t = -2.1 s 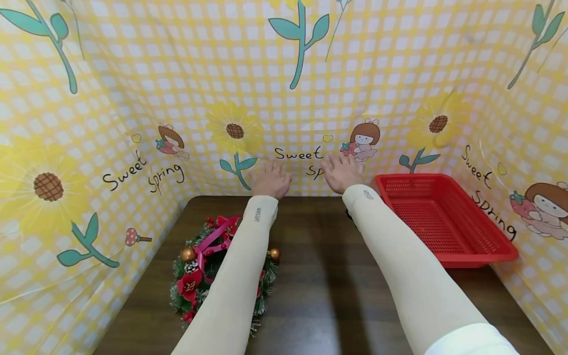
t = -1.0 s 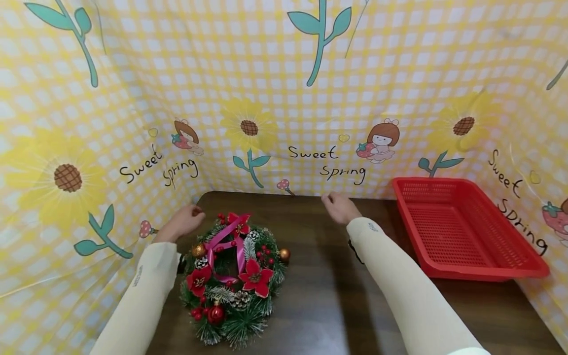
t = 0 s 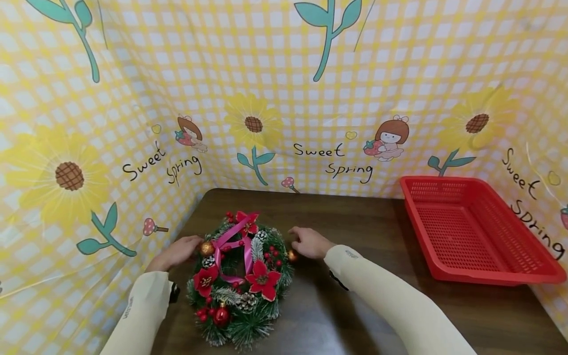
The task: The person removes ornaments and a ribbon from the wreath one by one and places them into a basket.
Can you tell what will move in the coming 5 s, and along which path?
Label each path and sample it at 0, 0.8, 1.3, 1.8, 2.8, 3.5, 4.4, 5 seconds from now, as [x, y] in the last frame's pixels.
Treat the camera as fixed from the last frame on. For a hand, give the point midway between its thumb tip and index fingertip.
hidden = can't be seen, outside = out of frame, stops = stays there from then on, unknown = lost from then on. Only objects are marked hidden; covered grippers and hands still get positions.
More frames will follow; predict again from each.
Christmas wreath with pink ribbon: [240, 276] [274, 279] [301, 278] [317, 280] [324, 280] stops
red ball ornament: [222, 316] [255, 319] [283, 317] [301, 319] [309, 319] stops
gold ball ornament: [207, 248] [240, 248] [270, 245] [288, 245] [297, 244] stops
left hand: [196, 239] [226, 241] [253, 237] [269, 237] [275, 238] [309, 282] [309, 313] [304, 318]
right hand: [282, 237] [303, 244] [330, 245] [348, 248] [358, 251] [340, 275] [321, 310] [320, 310]

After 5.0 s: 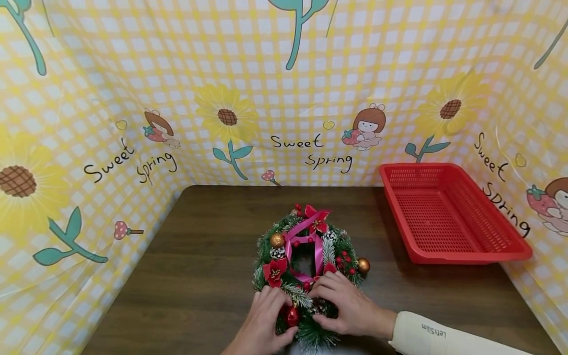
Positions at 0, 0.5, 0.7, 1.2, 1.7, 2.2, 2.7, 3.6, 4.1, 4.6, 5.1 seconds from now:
red ball ornament: [293, 315] [291, 307] [290, 305] [289, 302] [289, 294] [290, 286] [287, 288] [290, 289] [292, 290] [291, 287] [286, 275]
left hand: [285, 314] [284, 306] [284, 304] [284, 302] [284, 295] [285, 286] [284, 288] [286, 288] [288, 292] [288, 286] [282, 276]
right hand: [300, 305] [290, 298] [287, 299] [290, 296] [292, 290] [290, 288] [291, 286] [295, 289] [299, 290] [300, 284] [290, 275]

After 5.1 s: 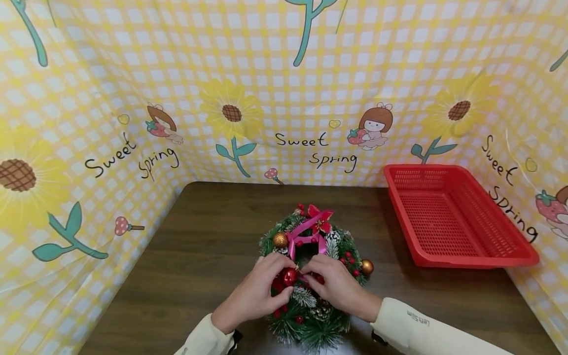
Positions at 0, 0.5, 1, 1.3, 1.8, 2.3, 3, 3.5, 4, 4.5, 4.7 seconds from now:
red ball ornament: [289, 276] [296, 271] [360, 229] [424, 213] [439, 219] [437, 228] [419, 236] stops
left hand: [286, 277] [292, 270] [290, 266] [281, 267] [276, 270] [275, 273] [269, 264] [269, 266] [265, 256] [273, 237] [275, 237]
right hand: [293, 276] [305, 260] [361, 212] [408, 193] [429, 206] [429, 216] [411, 203] [378, 211] [345, 241] [321, 264] [318, 269]

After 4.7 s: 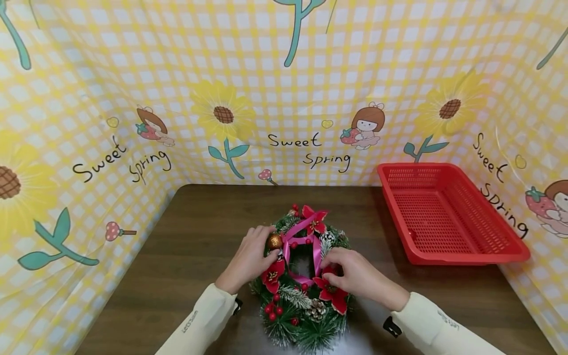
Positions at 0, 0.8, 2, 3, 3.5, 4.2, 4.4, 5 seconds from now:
right hand: [312, 271] [310, 270] [275, 226] [279, 245] [278, 247] [272, 248] [276, 248] [280, 244]

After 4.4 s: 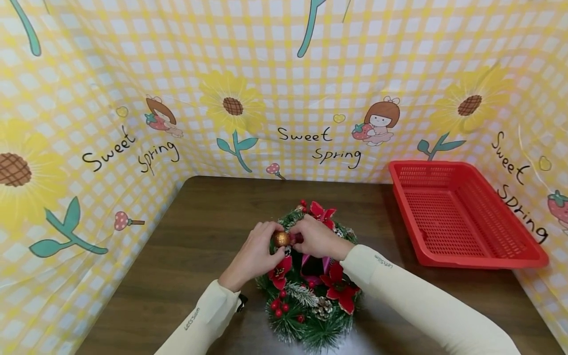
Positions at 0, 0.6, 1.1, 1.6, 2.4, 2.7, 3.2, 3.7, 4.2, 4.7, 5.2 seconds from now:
gold ball ornament: [282, 239] [286, 237] [287, 236] [288, 232] [309, 214] [365, 189] [427, 192] [429, 199] [474, 225] stops
left hand: [275, 239] [278, 237] [281, 237] [282, 232] [281, 226] [275, 229] [274, 231] [272, 231] [272, 231] [273, 231] [281, 211]
right hand: [284, 245] [288, 240] [295, 240] [281, 236] [301, 216] [352, 195] [414, 198] [417, 205] [414, 207] [390, 206] [358, 217]

